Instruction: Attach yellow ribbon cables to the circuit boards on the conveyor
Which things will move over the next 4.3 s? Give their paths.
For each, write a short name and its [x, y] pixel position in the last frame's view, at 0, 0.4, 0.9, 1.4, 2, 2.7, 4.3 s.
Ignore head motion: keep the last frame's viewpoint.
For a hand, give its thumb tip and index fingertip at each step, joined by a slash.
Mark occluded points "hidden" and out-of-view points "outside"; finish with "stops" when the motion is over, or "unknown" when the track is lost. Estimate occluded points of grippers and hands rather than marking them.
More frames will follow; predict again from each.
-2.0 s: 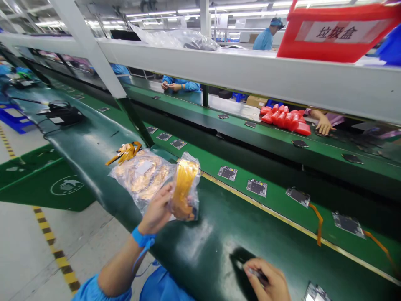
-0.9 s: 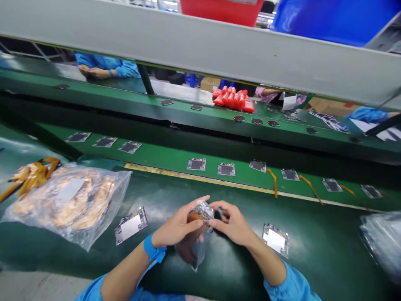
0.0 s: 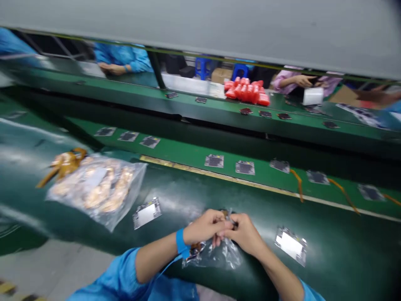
small clear plastic bag: [213, 249] [209, 248] [204, 238] [198, 241] [198, 248] [212, 218] outside
bundle of yellow ribbon cables: [204, 241] [197, 248] [200, 234] [195, 236] [196, 247] [210, 217] [228, 206]
small dark hand tool: [234, 214] [235, 216] [239, 225] [229, 222] [220, 219] hidden hidden
left hand: [235, 224]/[225, 232] [222, 223]/[217, 228] [211, 223]/[210, 227] [207, 225]/[207, 218] [207, 235]/[213, 228] [198, 211]/[192, 223] outside
right hand: [216, 232]/[225, 239] [227, 222]/[233, 233] [227, 221]/[224, 222] [215, 233]/[205, 219] [215, 239]/[213, 231] [233, 222]/[232, 218] [232, 224]/[232, 211]

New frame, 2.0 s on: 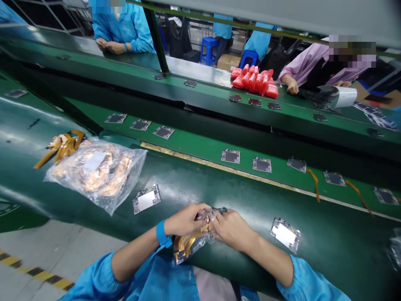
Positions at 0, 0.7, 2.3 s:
small clear plastic bag: [195, 237] [211, 208] outside
bundle of yellow ribbon cables: [193, 236] [209, 207] [228, 198]
left hand: [205, 225]/[211, 218] [197, 200]/[191, 213] outside
right hand: [213, 229]/[211, 221] [232, 214]/[231, 209] [231, 215]/[231, 203]

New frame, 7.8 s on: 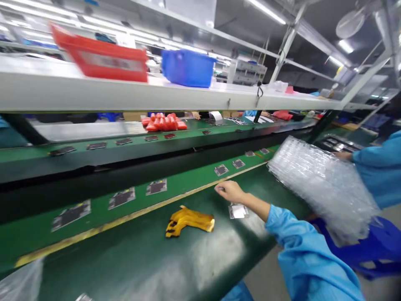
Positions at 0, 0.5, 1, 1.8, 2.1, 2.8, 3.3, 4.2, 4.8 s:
bundle of yellow ribbon cables: [190, 221] [190, 221] [190, 221] [190, 221] [190, 221] [190, 221] [190, 221] [190, 221] [184, 213]
circuit board: [239, 164] [239, 162] [226, 168] [259, 187] [264, 187] stops
circuit board: [221, 170] [221, 170] [225, 172] [260, 189] hidden hidden hidden hidden hidden
circuit board: [157, 186] [157, 186] [157, 186] [171, 182] [153, 184] [155, 186] [111, 226] [81, 272] [81, 272]
circuit board: [122, 197] [122, 197] [122, 197] [122, 197] [153, 186] [156, 187] [112, 228] hidden hidden
right hand: [218, 190]/[215, 190] [244, 166]/[235, 162] [230, 172]/[222, 167] [263, 192]/[254, 182] [239, 193]/[232, 186] [235, 219]/[230, 216] [220, 214]/[214, 214] [219, 207]/[215, 208] [188, 222]/[191, 227]

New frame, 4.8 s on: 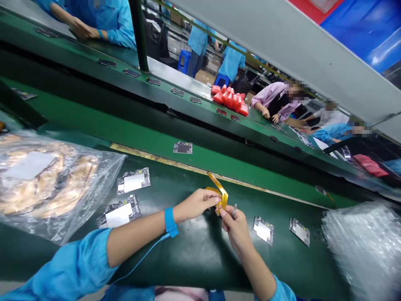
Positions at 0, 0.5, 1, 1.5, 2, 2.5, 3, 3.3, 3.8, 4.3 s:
bundle of yellow ribbon cables: [219, 197] [216, 207] [222, 207] [219, 205] [220, 226] stops
small dark hand tool: [234, 209] [234, 206] [233, 203] [227, 205] [222, 206] [229, 208] [235, 216] [240, 210] [232, 193] [227, 183]
circuit board: [183, 148] [183, 148] [183, 148] [183, 148] [183, 148] [183, 148] [210, 155] [212, 157] [214, 178] [214, 179]
single yellow ribbon cable: hidden hidden hidden hidden hidden [228, 239] [231, 241] [234, 235] [232, 218] [227, 207]
left hand: [222, 202]/[222, 206] [223, 218]/[217, 223] [213, 190]/[210, 200] [203, 210]/[203, 189] [207, 204]/[218, 198] [206, 179]/[209, 173] [203, 162]/[208, 153] [202, 164]/[209, 155] [204, 183]/[209, 177] [209, 184]/[207, 184]
right hand: [220, 209]/[215, 212] [232, 217]/[226, 209] [226, 204]/[220, 205] [209, 205]/[212, 183] [217, 211]/[220, 203] [222, 213]/[223, 206] [229, 216]/[229, 222] [234, 210]/[231, 208] [224, 193]/[226, 199] [219, 181]/[222, 190]

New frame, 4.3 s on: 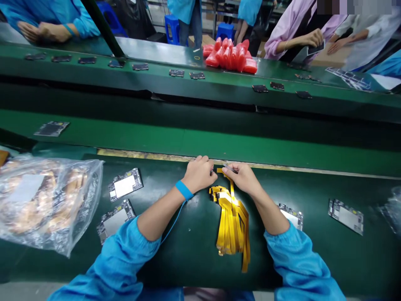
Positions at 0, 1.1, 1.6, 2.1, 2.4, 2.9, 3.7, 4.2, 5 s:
small dark hand tool: [232, 169] [228, 170] [228, 170] [228, 170] [227, 170] [228, 170] [228, 171] [235, 168] [247, 164]
single yellow ribbon cable: [234, 198] [231, 196] [231, 196] [231, 197] [230, 196] [229, 197] [229, 196] [229, 196] [231, 189]
left hand: [212, 172]/[210, 172] [206, 179]/[211, 170] [207, 179]/[212, 171] [207, 178]/[211, 171] [208, 179]/[213, 172] [208, 178]/[218, 174] [208, 179]/[220, 174] [208, 179]/[219, 174] [200, 178]/[209, 168]
right hand: [220, 169]/[227, 177] [222, 171]/[221, 174] [223, 171]/[221, 174] [222, 172]/[221, 175] [220, 171]/[221, 174] [222, 171]/[220, 174] [221, 171]/[221, 173] [220, 171]/[216, 173] [238, 165]/[237, 163]

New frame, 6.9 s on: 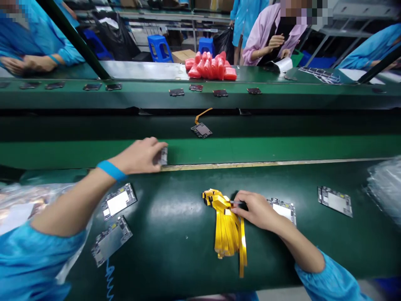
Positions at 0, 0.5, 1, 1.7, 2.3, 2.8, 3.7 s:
small dark hand tool: [238, 204] [239, 180] [234, 174] [227, 174] [225, 174] [224, 172] [250, 178]
circuit board: [160, 156] [211, 178] stops
single yellow ribbon cable: [242, 230] [243, 200] [237, 195] [234, 197] [231, 198] [235, 195] [231, 192]
left hand: [158, 163]/[165, 147] [209, 185]/[217, 170] [208, 183]/[215, 181] [211, 185]/[212, 182] [211, 186]/[220, 180] [212, 186]/[218, 183] [208, 180]/[217, 171]
right hand: [233, 208]/[233, 208] [230, 181]/[231, 187] [226, 176]/[226, 179] [223, 176]/[224, 181] [222, 176]/[221, 179] [222, 171]/[222, 178] [244, 183]/[246, 179]

